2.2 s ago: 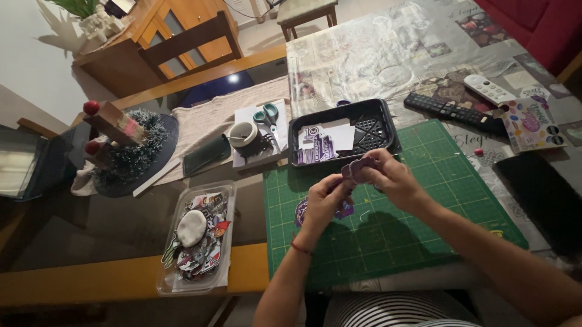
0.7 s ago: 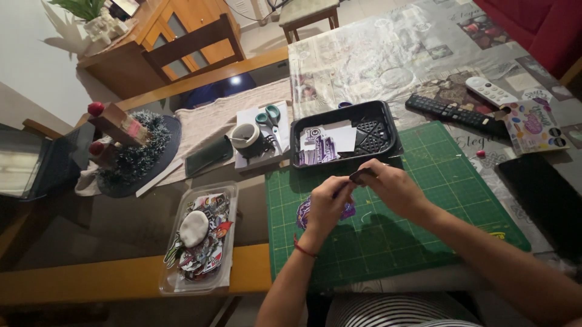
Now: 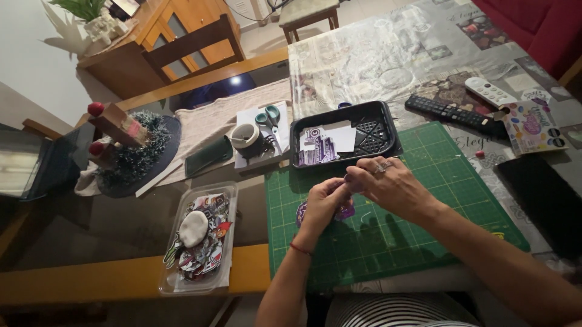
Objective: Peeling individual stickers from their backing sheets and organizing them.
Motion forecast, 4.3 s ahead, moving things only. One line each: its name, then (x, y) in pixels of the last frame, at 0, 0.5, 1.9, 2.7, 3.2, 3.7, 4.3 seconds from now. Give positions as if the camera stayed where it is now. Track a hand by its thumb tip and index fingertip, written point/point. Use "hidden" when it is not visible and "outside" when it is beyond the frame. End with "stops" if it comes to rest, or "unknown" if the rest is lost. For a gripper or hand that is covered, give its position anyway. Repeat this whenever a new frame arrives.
stack of purple stickers: (348, 181) (339, 194) (340, 182) (350, 179) (333, 181) (337, 179) (355, 178)
left hand: (352, 186)/(354, 183) (347, 181)/(352, 178) (344, 182)/(351, 172) (345, 180)/(355, 180) (338, 182)/(343, 167) (341, 178)/(341, 172) (357, 190)/(361, 186)
right hand: (362, 190)/(347, 168) (374, 163)/(369, 156) (364, 173)/(366, 169) (362, 171)/(355, 165) (372, 161)/(365, 160) (358, 182)/(351, 184) (367, 170)/(365, 166)

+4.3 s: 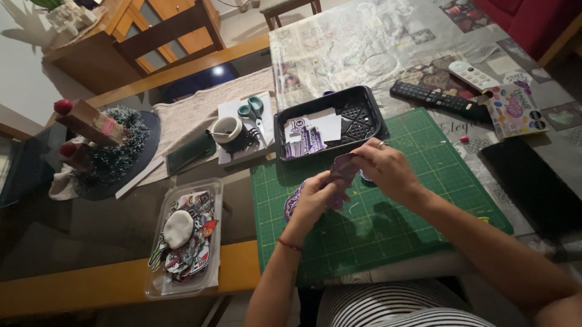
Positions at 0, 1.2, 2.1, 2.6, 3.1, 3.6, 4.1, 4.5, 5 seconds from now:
stack of purple stickers: (342, 170) (313, 171) (334, 167) (336, 168) (335, 174) (332, 171) stops
left hand: (345, 182)/(348, 177) (311, 172)/(317, 156) (334, 172)/(336, 169) (340, 178)/(341, 174) (339, 179)/(343, 171) (335, 177)/(339, 168) stops
right hand: (354, 161)/(352, 156) (357, 186)/(350, 184) (352, 168)/(348, 166) (350, 170)/(343, 167) (405, 130)/(406, 129) (448, 139)/(453, 141) (459, 138)/(460, 140) (455, 142)/(460, 153) (406, 150)/(398, 150)

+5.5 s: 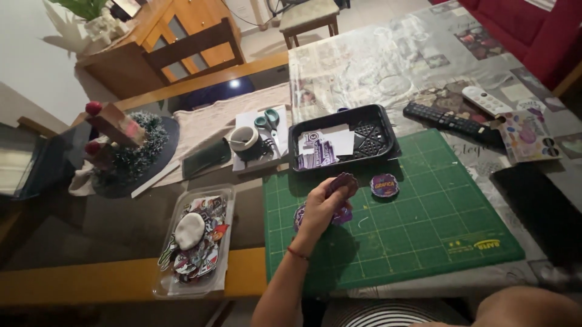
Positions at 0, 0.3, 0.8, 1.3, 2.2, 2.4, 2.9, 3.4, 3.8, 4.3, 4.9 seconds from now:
stack of purple stickers: (343, 185) (340, 180) (337, 181) (348, 172) (341, 173) (345, 175) (345, 177) (347, 175) (349, 172) (339, 180) (327, 185)
left hand: (346, 188)/(349, 181) (344, 188)/(347, 180) (347, 186)/(351, 181) (346, 184)/(347, 180) (341, 182)/(346, 182) (344, 182)/(348, 183) (343, 184)/(348, 183) (345, 182)/(349, 180) (341, 183)/(344, 174) (333, 181)/(339, 173) (324, 182)/(328, 166)
right hand: outside (355, 193)/(339, 198) (346, 180)/(340, 175) (353, 167)/(348, 161) (349, 178)/(347, 149) (358, 187)/(340, 156) (356, 190)/(337, 163) (350, 175)/(342, 158) (353, 172)/(349, 167) (357, 170)/(353, 165) (359, 169)/(354, 164)

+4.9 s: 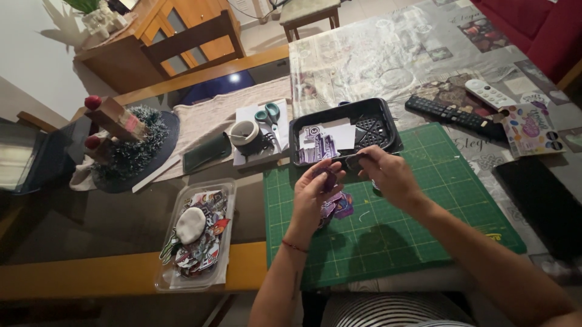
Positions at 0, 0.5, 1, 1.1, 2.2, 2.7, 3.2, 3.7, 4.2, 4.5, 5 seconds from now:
stack of purple stickers: (328, 179) (329, 176) (344, 171) (346, 173) (337, 165) (345, 165) (349, 166) (344, 166) (343, 168) stops
left hand: (325, 176)/(329, 160) (330, 170)/(335, 168) (343, 179)/(344, 178) (345, 183)/(346, 182) (340, 176)/(342, 175) (343, 177)/(347, 174) (345, 178)/(347, 173) (335, 175)/(343, 172) (337, 176)/(344, 173) (338, 176)/(344, 173) (342, 177)/(348, 175)
right hand: (360, 163)/(356, 158) (346, 180)/(338, 178) (358, 171)/(354, 168) (357, 172)/(352, 170) (358, 162)/(351, 156) (360, 163)/(352, 157) (356, 164)/(348, 156) (361, 164)/(352, 146) (361, 170)/(346, 158) (362, 168)/(347, 156) (349, 187)/(336, 157)

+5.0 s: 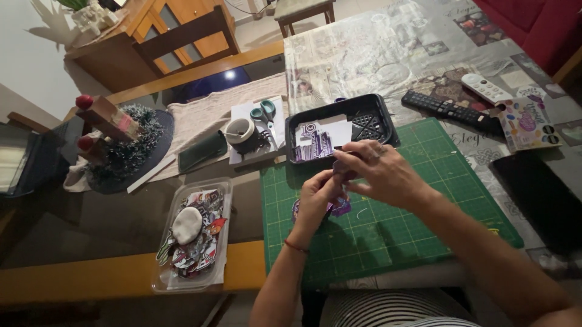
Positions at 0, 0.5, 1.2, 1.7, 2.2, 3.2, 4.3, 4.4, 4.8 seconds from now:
stack of purple stickers: (341, 169) (343, 172) (336, 165) (341, 164) (348, 179) (346, 179) (346, 178) (345, 175) (342, 166)
left hand: (340, 175)/(346, 173) (342, 177)/(348, 173) (331, 173)/(334, 163) (336, 176)/(339, 168) (342, 181)/(345, 176) (343, 181)/(345, 176) (339, 179)/(344, 174) (339, 178)/(343, 172) (333, 173)/(337, 168)
right hand: (347, 185)/(333, 154) (347, 186)/(337, 159) (347, 180)/(347, 160) (362, 162)/(359, 160) (359, 180)/(356, 172) (363, 192)/(351, 174) (358, 180)/(359, 181) (353, 176)/(356, 177) (352, 165)/(349, 165)

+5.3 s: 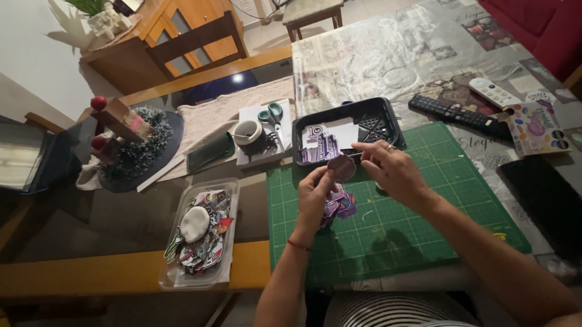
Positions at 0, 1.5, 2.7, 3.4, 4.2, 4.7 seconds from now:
right hand: (364, 165)/(354, 146) (354, 173)/(350, 164) (353, 176)/(355, 168) (350, 170)/(347, 170) (360, 163)/(353, 167) (362, 162)/(353, 166)

